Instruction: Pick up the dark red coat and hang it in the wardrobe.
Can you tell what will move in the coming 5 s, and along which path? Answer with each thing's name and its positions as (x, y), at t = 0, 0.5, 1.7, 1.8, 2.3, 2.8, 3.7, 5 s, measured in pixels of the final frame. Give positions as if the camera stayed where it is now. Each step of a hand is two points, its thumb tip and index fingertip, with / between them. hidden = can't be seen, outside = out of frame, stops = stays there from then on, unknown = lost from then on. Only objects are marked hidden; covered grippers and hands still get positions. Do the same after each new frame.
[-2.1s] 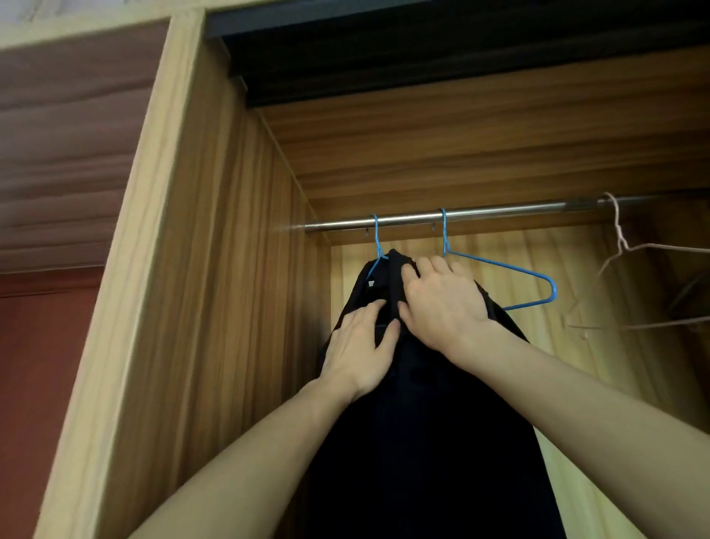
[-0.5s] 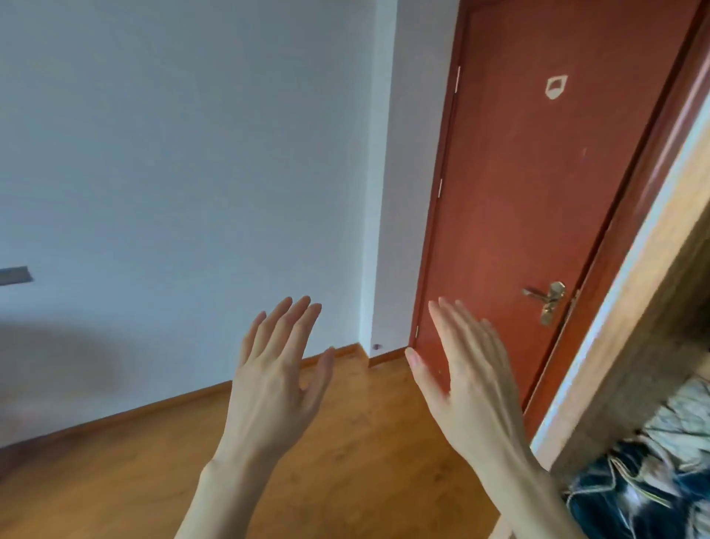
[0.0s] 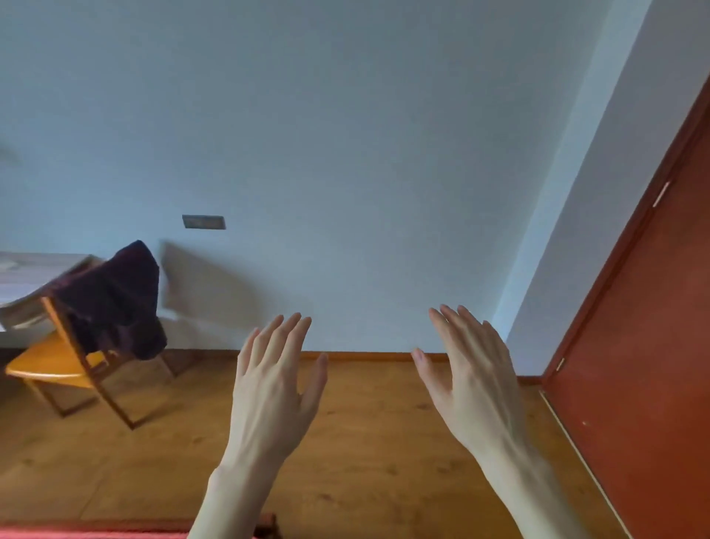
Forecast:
dark red coat: (114, 302) (114, 302) (114, 302) (114, 302) (114, 302) (114, 302) (131, 296) (29, 251)
left hand: (321, 355)/(304, 322) (241, 280)/(225, 265) (133, 226)/(117, 219) (128, 229)/(112, 222) (123, 260)/(110, 254) (123, 283)/(111, 284) (102, 304)/(101, 307) outside
right hand: (420, 348)/(436, 314) (305, 261)/(311, 244) (167, 220)/(169, 206) (162, 222)/(163, 208) (150, 236)/(151, 229) (146, 259)/(153, 256) (156, 269)/(162, 274) outside

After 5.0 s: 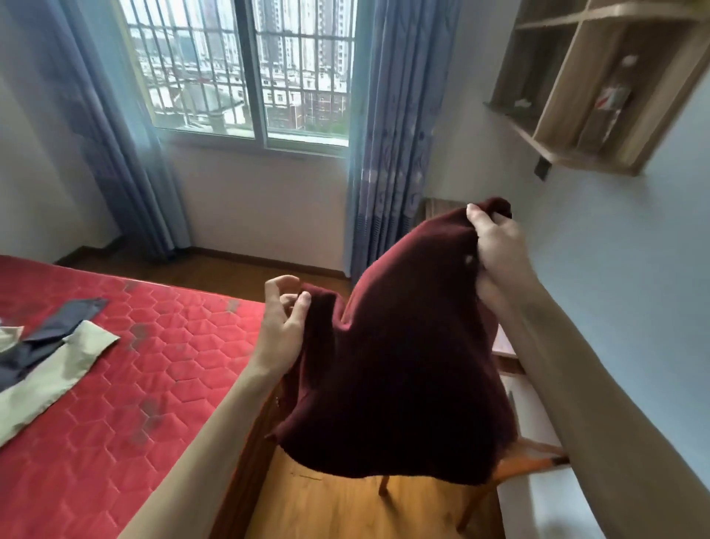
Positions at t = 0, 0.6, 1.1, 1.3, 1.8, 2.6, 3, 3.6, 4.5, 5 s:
dark red coat: (405, 361) (271, 326) (222, 375) (202, 395) (179, 379) (92, 406) outside (73, 480) (77, 486) (46, 506)
left hand: (304, 294)/(300, 284) (237, 330)/(237, 318) (164, 309)/(174, 314) (176, 297)/(187, 297) (78, 297)/(105, 316) (49, 409)/(49, 408) outside outside (65, 511)/(14, 486) outside
right hand: (466, 208)/(460, 219) (302, 198)/(298, 202) (277, 244)/(285, 258) (261, 282)/(251, 275) (171, 336)/(160, 341) outside/(26, 308) (3, 299)/(19, 333) outside/(14, 390) outside outside

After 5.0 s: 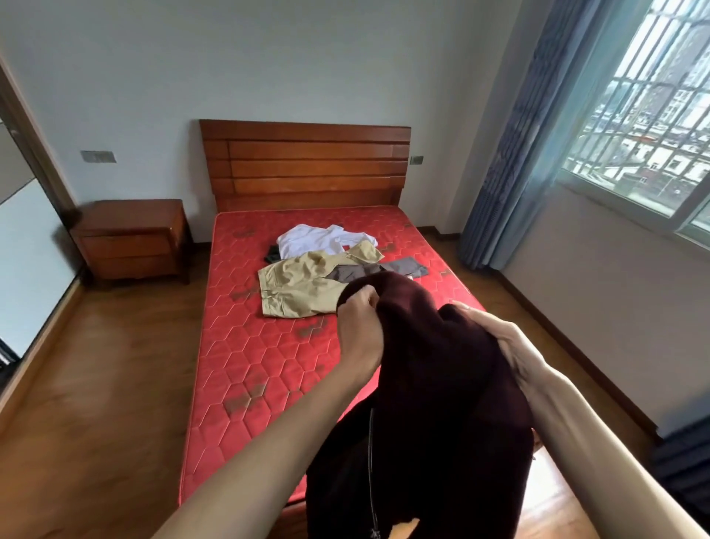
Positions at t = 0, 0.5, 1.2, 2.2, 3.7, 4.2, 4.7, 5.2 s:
dark red coat: (433, 417) (435, 432) (281, 415) (25, 370) outside outside outside outside
left hand: (368, 304)/(375, 311) (406, 339)/(412, 345) (315, 289)/(284, 307) outside outside outside outside outside
right hand: (456, 310)/(443, 308) (460, 307)/(447, 307) (301, 366)/(316, 281) (3, 277)/outside outside outside outside outside

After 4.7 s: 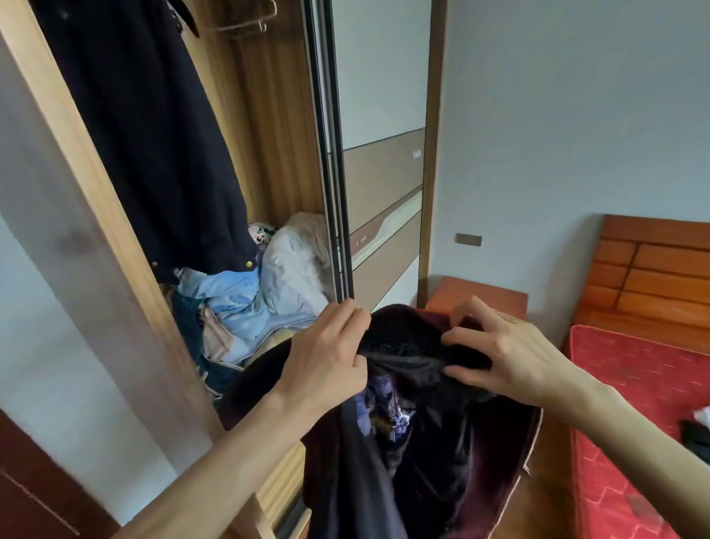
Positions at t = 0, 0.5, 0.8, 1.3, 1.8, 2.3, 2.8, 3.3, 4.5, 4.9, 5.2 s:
dark red coat: (405, 428) (372, 363) (374, 325) (361, 282) (333, 274) (351, 242) (340, 219) (297, 199) (228, 143) (229, 136) (227, 143)
left hand: (339, 357)/(355, 334) (350, 301)/(359, 283) (334, 306)/(322, 270) (310, 257)/(308, 246) (298, 217)/(303, 205) (257, 201)/(259, 208) (260, 190)/(261, 187) (240, 143)/(229, 159) (198, 56)/(185, 64) (205, 59)/(192, 63) (199, 65)/(184, 67)
right hand: (444, 370)/(444, 345) (394, 290)/(387, 277) (369, 243)/(361, 234) (366, 231)/(359, 225) (367, 254)/(363, 245) (348, 202)/(343, 191) (341, 160)/(347, 144) (307, 126)/(310, 111) outside outside outside

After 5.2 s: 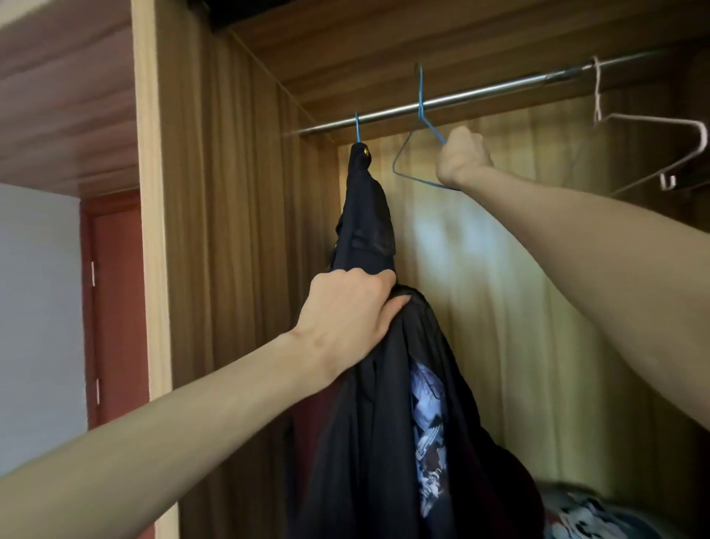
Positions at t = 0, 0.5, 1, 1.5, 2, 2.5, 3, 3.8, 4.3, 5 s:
dark red coat: (399, 428) (401, 495) outside outside outside outside outside outside outside outside
blue hanger: (428, 150) (491, 302) (604, 481) outside outside outside outside outside outside (270, 536)
left hand: (408, 289)/(377, 296) (397, 310)/(366, 315) (349, 357)/(315, 377) (342, 420)/(304, 431) (352, 508)/(313, 514) outside outside (256, 515)/(205, 537) outside (237, 492)/(185, 534)
right hand: (453, 157)/(453, 152) (476, 257)/(468, 281) (607, 410)/(549, 404) (405, 508)/outside (370, 532)/outside (428, 537)/outside outside outside (450, 486)/(422, 443) outside/(433, 505)

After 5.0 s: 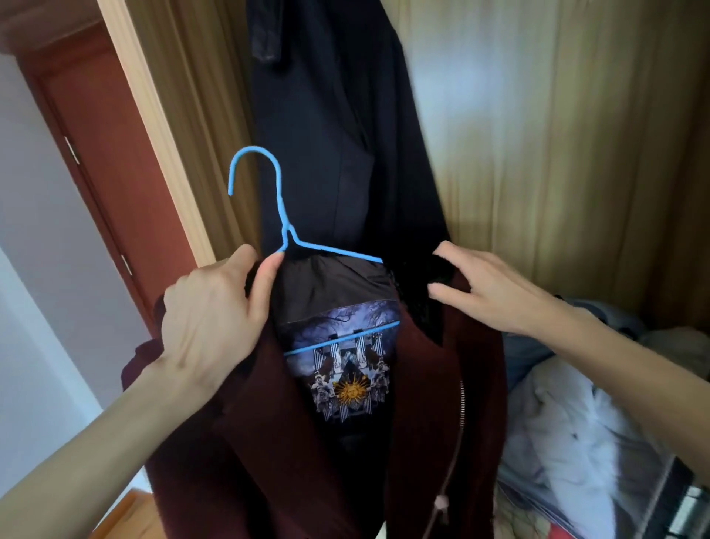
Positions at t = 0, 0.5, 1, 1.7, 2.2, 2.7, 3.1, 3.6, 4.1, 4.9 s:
dark red coat: (333, 411) (351, 401) (391, 381) (418, 392) (433, 404) (451, 406) (465, 393) (467, 385) (538, 316) (537, 168)
blue hanger: (305, 283) (314, 276) (374, 259) (415, 273) (394, 303) (417, 315) (435, 286) (461, 286) (531, 196) (499, 29)
left hand: (274, 256)/(241, 287) (266, 259)/(254, 271) (220, 267)/(222, 316) (272, 267)/(268, 307) (345, 264)/(329, 293) (384, 294)/(369, 310) (407, 263)/(385, 281) (435, 260)/(399, 276) (512, 166)/(445, 205) (485, 10)/(455, 54)
right hand: (424, 289)/(427, 271) (424, 279)/(429, 261) (482, 270)/(488, 257) (524, 286)/(523, 276) (516, 299)/(513, 289) (531, 328)/(531, 317) (514, 293)/(515, 274) (509, 286)/(501, 260) (593, 183)/(608, 169) outside

